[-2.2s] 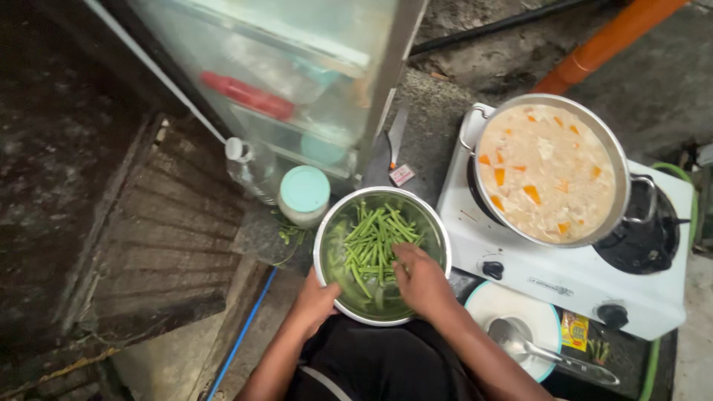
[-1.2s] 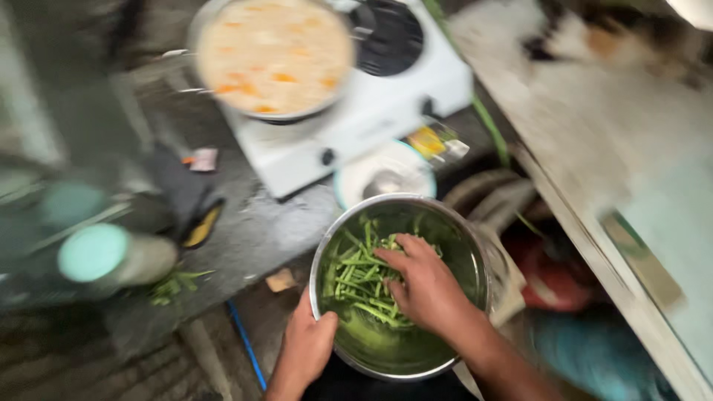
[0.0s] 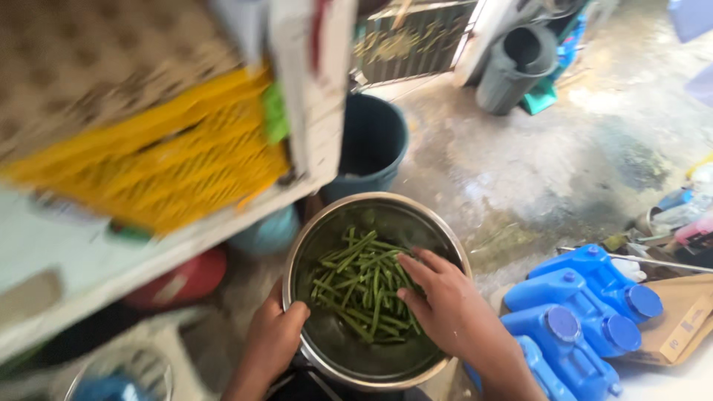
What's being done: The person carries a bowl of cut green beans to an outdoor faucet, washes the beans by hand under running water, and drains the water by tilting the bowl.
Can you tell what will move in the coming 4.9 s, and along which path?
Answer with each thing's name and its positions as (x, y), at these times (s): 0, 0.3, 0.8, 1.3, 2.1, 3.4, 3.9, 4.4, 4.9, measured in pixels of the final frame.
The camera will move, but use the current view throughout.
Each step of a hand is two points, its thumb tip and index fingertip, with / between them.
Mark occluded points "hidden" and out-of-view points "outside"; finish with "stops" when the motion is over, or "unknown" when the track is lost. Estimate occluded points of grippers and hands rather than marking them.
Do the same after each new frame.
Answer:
stainless steel bowl: (377, 291) (412, 213) (384, 116) (363, 149) (360, 143) stops
cut green beans: (363, 285) (401, 210) (383, 117) (363, 152) (360, 147) (361, 157) (361, 155) (359, 150) (358, 149)
metal faucet lever handle: hidden hidden (356, 13) (356, 13) (345, 81) stops
left hand: (299, 307)/(303, 282) (345, 223)/(345, 221) (341, 133)/(324, 113) (328, 163)/(320, 167) (324, 138)/(319, 140) stops
right hand: (402, 293)/(401, 254) (442, 190)/(439, 161) (412, 108)/(398, 87) (391, 127)/(372, 123) (348, 86)/(350, 82) (367, 155)/(347, 136) (368, 169)/(338, 141) (360, 140)/(341, 128) (354, 137)/(346, 126)

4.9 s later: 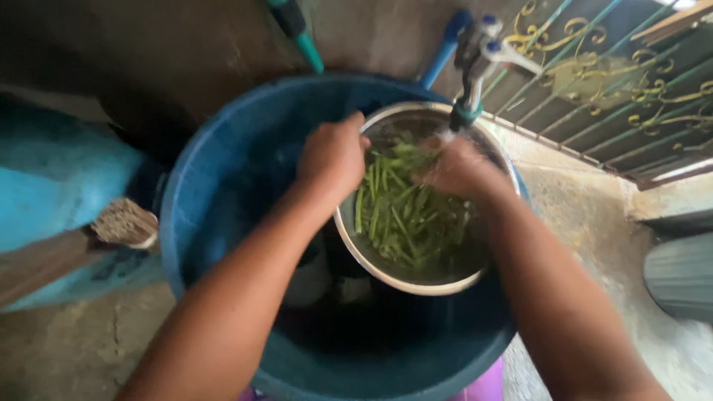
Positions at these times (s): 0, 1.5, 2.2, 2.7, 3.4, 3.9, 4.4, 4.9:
stainless steel bowl: (426, 198) (423, 198) (425, 205) (418, 193) (418, 197) (407, 200) (380, 199) (368, 231)
cut green beans: (408, 207) (397, 212) (398, 222) (402, 207) (396, 212) (391, 209) (377, 220) (378, 239)
left hand: (361, 139)/(359, 136) (358, 141)/(354, 137) (361, 142)/(355, 140) (361, 139)/(351, 134) (360, 144)/(351, 139) (353, 136)/(344, 129) (365, 193)/(355, 105) (395, 251)/(395, 215)
right hand: (416, 178)/(419, 149) (403, 233)/(395, 160) (384, 219)/(374, 167) (433, 151)/(429, 146) (489, 61)/(525, 73) (453, 167)/(514, 118) (456, 237)/(440, 199) (449, 250)/(428, 211)

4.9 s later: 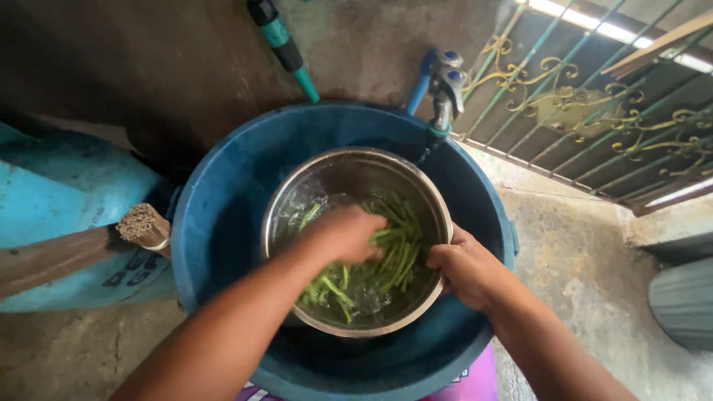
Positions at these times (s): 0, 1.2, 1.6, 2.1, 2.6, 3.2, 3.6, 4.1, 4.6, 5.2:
stainless steel bowl: (356, 242) (341, 267) (345, 263) (350, 260) (348, 271) (352, 257) (346, 267) (346, 258) (348, 263) (349, 266)
cut green beans: (368, 251) (352, 276) (347, 268) (360, 269) (353, 277) (345, 263) (353, 274) (352, 264) (352, 262) (365, 267)
left hand: (382, 260)/(383, 229) (348, 319)/(377, 256) (376, 297)/(350, 235) (365, 268)/(349, 249) (372, 317)/(401, 258) (336, 281)/(367, 208) (345, 279)/(374, 222) (331, 332)/(362, 235) (375, 286)/(345, 249) (349, 284)/(376, 221)
right hand: (429, 258)/(411, 223) (420, 286)/(401, 251) (423, 284)/(408, 252) (427, 286)/(411, 255) (426, 291)/(409, 254) (427, 284)/(412, 252) (424, 289)/(406, 254) (427, 284)/(410, 251) (429, 289)/(409, 246) (427, 289)/(407, 251)

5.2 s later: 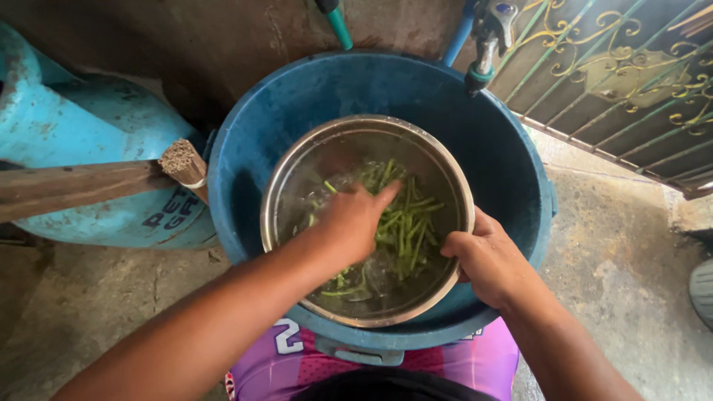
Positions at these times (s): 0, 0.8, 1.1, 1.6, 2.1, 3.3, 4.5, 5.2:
stainless steel bowl: (368, 221) (370, 217) (371, 209) (367, 221) (368, 215) (369, 212) (374, 204) (378, 187)
cut green beans: (384, 225) (380, 232) (383, 217) (371, 233) (378, 229) (379, 228) (389, 205) (370, 203)
left hand: (367, 240)/(399, 179) (366, 257)/(406, 198) (401, 223)/(397, 169) (376, 247)/(412, 206) (352, 275)/(410, 193) (383, 240)/(387, 190) (376, 206)/(394, 167) (313, 217)/(293, 178)
right hand: (447, 247)/(429, 209) (450, 245)/(432, 208) (450, 243)/(436, 209) (448, 245)/(434, 208) (448, 245)/(432, 208) (447, 243)/(434, 209) (452, 239)/(440, 207) (451, 231)/(445, 201)

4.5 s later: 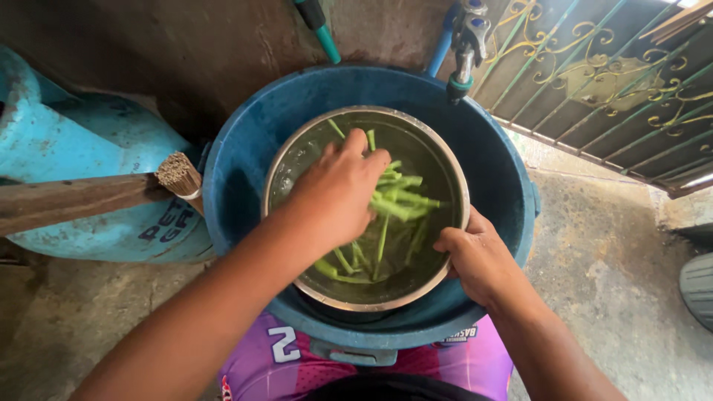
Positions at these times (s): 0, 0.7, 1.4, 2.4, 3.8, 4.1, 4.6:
stainless steel bowl: (365, 208) (369, 192) (363, 208) (363, 198) (357, 190) (355, 190) (351, 187)
cut green beans: (379, 208) (361, 207) (348, 222) (336, 213) (333, 208) stops
left hand: (366, 210)/(382, 172) (307, 222)/(286, 185) (294, 240)/(294, 190) (292, 239)/(294, 192) (286, 232)/(282, 168) (287, 231)/(282, 172) (285, 231)/(278, 172)
right hand: (440, 239)/(428, 209) (440, 232)/(433, 204) (350, 221)/(377, 155) (337, 251)/(347, 164) (334, 238)/(375, 161) (320, 245)/(371, 164) (321, 234)/(358, 161)

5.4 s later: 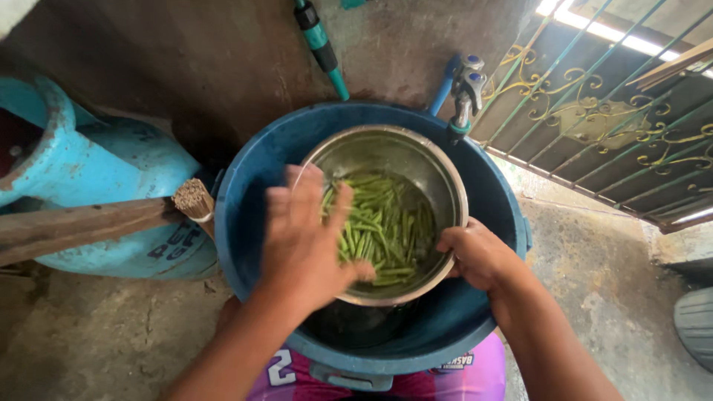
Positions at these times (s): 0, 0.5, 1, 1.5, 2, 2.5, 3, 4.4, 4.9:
stainless steel bowl: (378, 215) (384, 202) (375, 211) (376, 212) (372, 216) (380, 206) (378, 206) (377, 199) (380, 194)
cut green beans: (375, 227) (384, 200) (375, 216) (382, 211) (369, 226) (373, 210) (382, 211) (367, 187) (370, 173)
left hand: (359, 251)/(328, 177) (388, 224)/(402, 187) (397, 270)/(405, 186) (399, 191)/(392, 167) (369, 288)/(418, 200) (382, 218)/(399, 176) (382, 272)/(407, 196) (366, 258)/(400, 251) (369, 238)/(405, 234)
right hand: (440, 242)/(426, 228) (446, 238)/(429, 221) (442, 240)/(428, 231) (443, 239)/(428, 230) (439, 240)/(422, 230) (445, 236)/(430, 224) (445, 235)/(433, 222) (448, 231)/(433, 211) (451, 229)/(438, 205)

